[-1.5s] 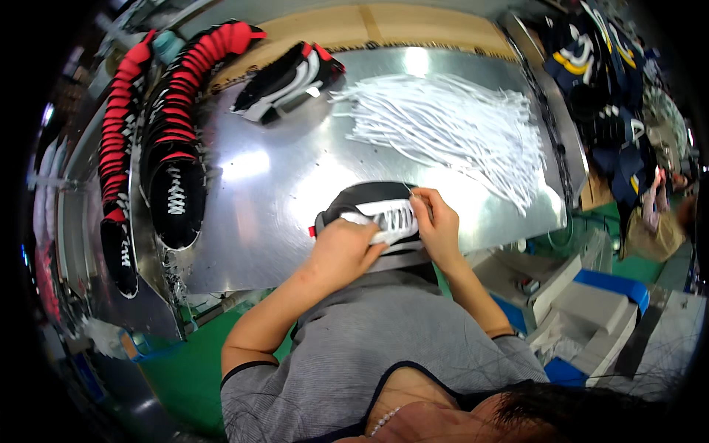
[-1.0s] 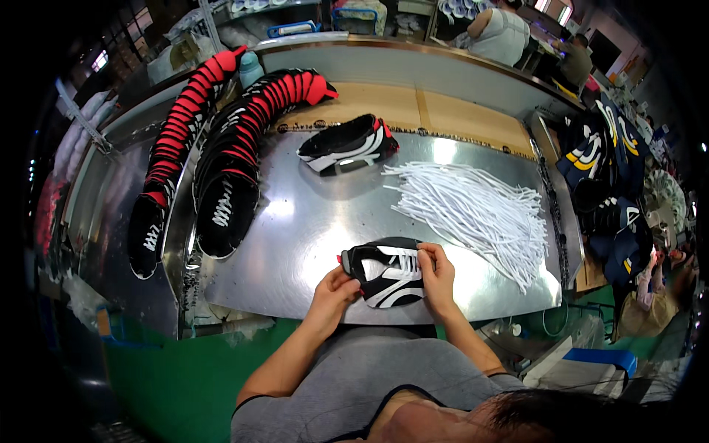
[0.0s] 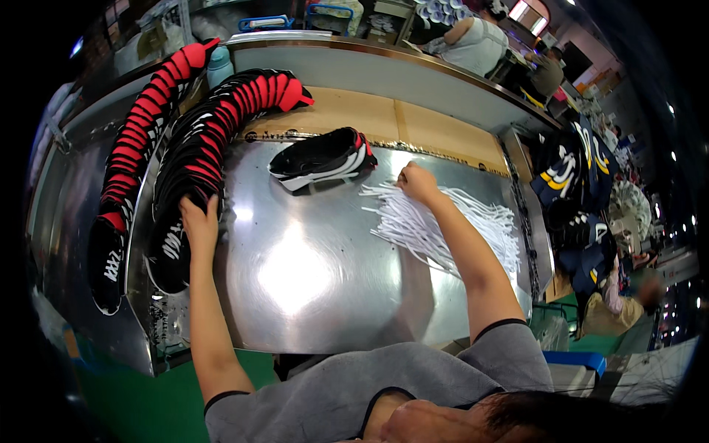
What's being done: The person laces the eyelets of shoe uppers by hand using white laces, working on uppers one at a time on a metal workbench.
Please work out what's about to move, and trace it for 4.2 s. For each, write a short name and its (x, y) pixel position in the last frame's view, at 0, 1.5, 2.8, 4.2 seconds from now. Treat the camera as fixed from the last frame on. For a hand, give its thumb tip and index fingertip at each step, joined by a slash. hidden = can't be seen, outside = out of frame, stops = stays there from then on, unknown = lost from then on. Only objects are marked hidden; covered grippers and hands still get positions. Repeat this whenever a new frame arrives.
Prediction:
black and white shoe upper with red heel: (175, 250) (193, 255) stops
black and white shoe upper with red heel: (318, 152) (313, 195) (328, 280) (345, 285)
black and white shoe upper with red heel: (325, 166) (302, 204) (327, 199) (327, 199)
white shoelace: hidden (442, 190) (375, 317) (378, 308)
left hand: (210, 199)/(187, 195) (343, 229)/(329, 196) (308, 316)/(302, 308) (370, 289)/(371, 278)
right hand: (397, 183)/(401, 179) (464, 153)/(462, 148) (365, 292)/(364, 287) (372, 297)/(384, 284)

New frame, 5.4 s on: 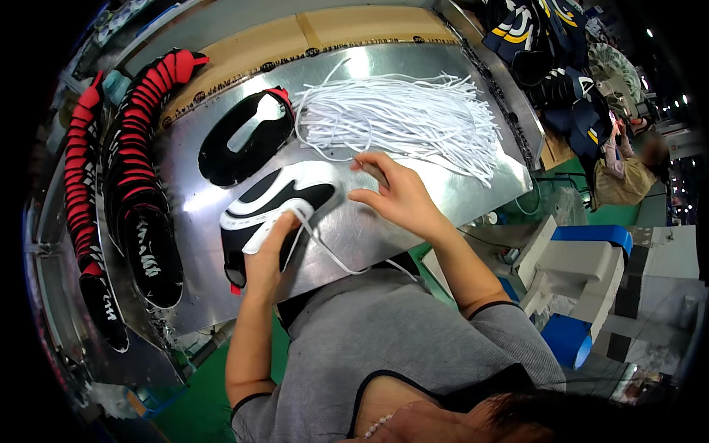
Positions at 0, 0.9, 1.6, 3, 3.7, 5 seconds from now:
black and white shoe upper with red heel: (277, 210) (265, 183) (291, 230) (295, 230) (289, 223) (304, 228)
white shoelace: (326, 249) (312, 213) (330, 229) (321, 203) (329, 250) (314, 244)
small awl with wrapped handle: (373, 172) (350, 248) (342, 205) hidden (356, 185) (368, 203)
left hand: (291, 215)/(297, 208) (276, 210)/(268, 198) (304, 238)/(298, 223) (320, 231)/(317, 219) (301, 232)/(298, 218) (254, 234)/(250, 235)
right hand: (348, 194)/(353, 171) (340, 262)/(348, 259) (324, 216)/(323, 209) (324, 226)/(330, 212) (329, 205)/(342, 180) (347, 215)/(352, 205)

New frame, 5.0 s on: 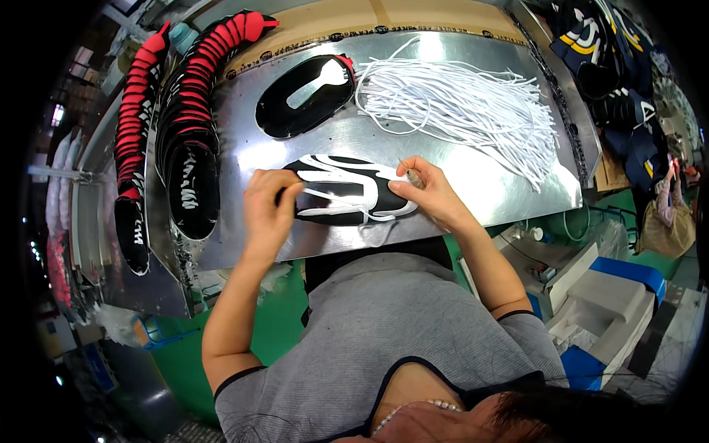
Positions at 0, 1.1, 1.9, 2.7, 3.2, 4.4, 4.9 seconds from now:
black and white shoe upper with red heel: (346, 189) (354, 168) (362, 174) (356, 181) (361, 182) (357, 176) (353, 175)
white shoelace: (352, 206) (383, 163) (385, 198) (380, 215) (391, 194) (378, 179) (372, 183)
small awl with wrapped handle: (414, 178) (403, 167) (395, 179) hidden hidden hidden hidden
left hand: (296, 184)/(292, 185) (380, 154)/(379, 150) (370, 174)/(371, 172) (375, 191)/(379, 190) (377, 186)/(376, 177) (363, 196)/(352, 180) (364, 200)/(357, 190)
right hand: (391, 185)/(398, 178) (387, 169)/(386, 162) (379, 181)/(389, 163) (382, 186)/(388, 184) (389, 156)/(388, 154) (383, 204)/(386, 191) (377, 200)/(386, 190)

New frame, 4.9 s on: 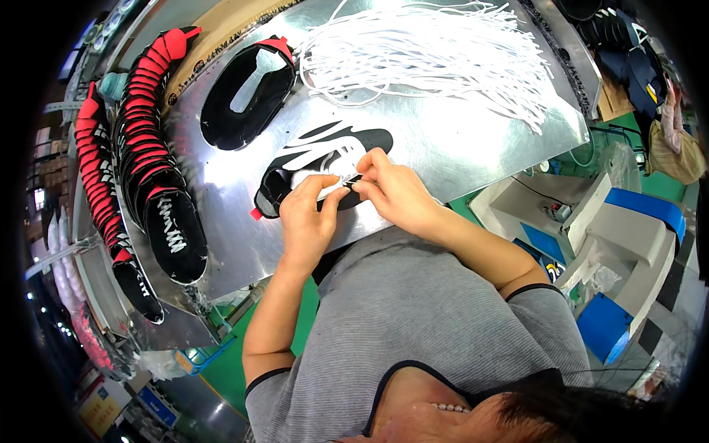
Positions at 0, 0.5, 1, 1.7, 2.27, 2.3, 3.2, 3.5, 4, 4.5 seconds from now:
black and white shoe upper with red heel: (322, 166) (301, 173) (334, 172) (324, 185) (336, 189) (333, 189) (333, 205) (334, 204) (340, 193) (338, 180)
white shoelace: (346, 168) (317, 159) (327, 181) (351, 204) (366, 182) (365, 184) (358, 207) (362, 210) (366, 196) (368, 172)
small awl with wrapped handle: hidden hidden (338, 185) (351, 190) (380, 135) (369, 152) (379, 182) (383, 172) (389, 156) (394, 142)
left hand: (341, 190)/(331, 181) (323, 185)/(317, 180) (343, 206)/(344, 202) (347, 211)/(337, 211) (357, 214)/(337, 189) (355, 210)/(329, 181) (344, 196)/(326, 182) (344, 199)/(327, 180) (338, 193)/(332, 166) (332, 197)/(323, 174)
right hand: (357, 185)/(364, 171) (325, 174)/(333, 162) (343, 194)/(336, 183) (353, 200)/(340, 193) (370, 143)/(357, 128) (366, 154)/(352, 141) (357, 186)/(357, 177) (355, 194)/(361, 185) (367, 179)/(370, 168) (382, 154)/(387, 143)

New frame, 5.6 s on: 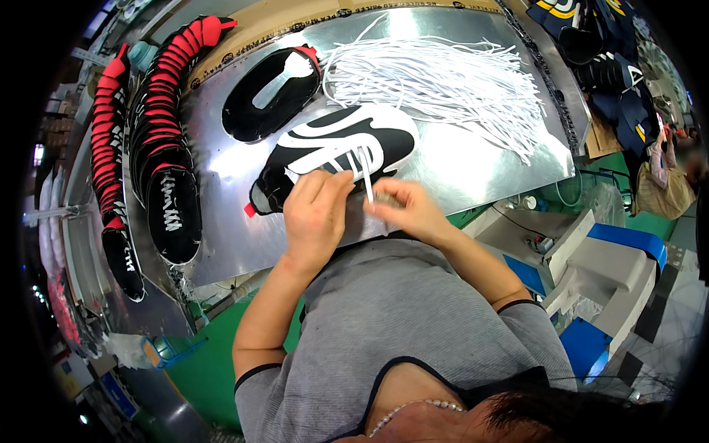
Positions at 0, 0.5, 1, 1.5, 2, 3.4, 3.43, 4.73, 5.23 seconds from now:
black and white shoe upper with red heel: (335, 153) (328, 169) (326, 169) (329, 167) (329, 167) (338, 180) (340, 180) (348, 193) (342, 196)
white shoelace: (361, 167) (356, 158) (355, 157) (358, 157) (358, 157) (364, 188) (365, 193) (371, 188) (357, 186)
small awl with wrapped handle: (388, 199) (382, 157) (377, 163) (380, 169) (379, 170) hidden hidden (396, 149) (371, 160)
left hand: (347, 186)/(347, 175) (346, 183)/(339, 172) (351, 183)/(341, 173) (352, 182)/(343, 171) (355, 181)/(343, 171) (355, 203)/(354, 198) (356, 204)/(356, 199) (356, 218)/(354, 206) (341, 181)/(340, 166)
right hand: (366, 212)/(364, 209) (366, 161)/(366, 154) (364, 167)/(367, 156) (362, 170)/(367, 167) (360, 172)/(368, 169) (382, 184)/(378, 170) (375, 187)/(367, 174) (389, 142)/(392, 134) (355, 169)/(353, 160)

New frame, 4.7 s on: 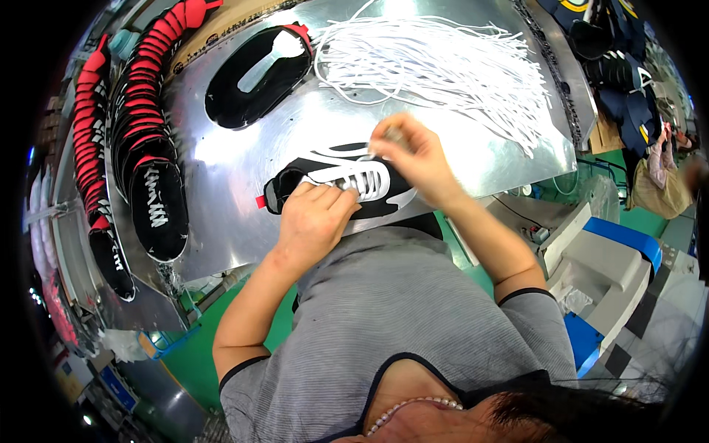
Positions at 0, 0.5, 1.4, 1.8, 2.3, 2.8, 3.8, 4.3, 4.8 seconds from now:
white shoelace: (367, 178) (352, 177) (363, 179) (361, 182) (363, 184) (357, 194) (368, 176) (366, 180) (360, 182)
small awl with wrapped handle: (395, 137) (367, 149) (374, 147) (368, 150) (386, 170) (388, 162) (390, 147) (393, 151) (370, 181)
left hand: (350, 208)/(349, 196) (335, 169)/(333, 152) (349, 176)/(333, 149) (354, 169)/(335, 152) (350, 175)/(336, 154) (340, 177)/(344, 157) (348, 172)/(327, 131) (355, 183)/(346, 140) (353, 178)/(344, 136)
right hand: (387, 130)/(391, 121) (350, 158)/(348, 148) (353, 154)/(353, 141) (350, 154)/(351, 142) (370, 171)/(373, 167) (357, 175)/(359, 169) (367, 142)/(368, 136) (368, 156)/(371, 144) (364, 179)/(353, 172)

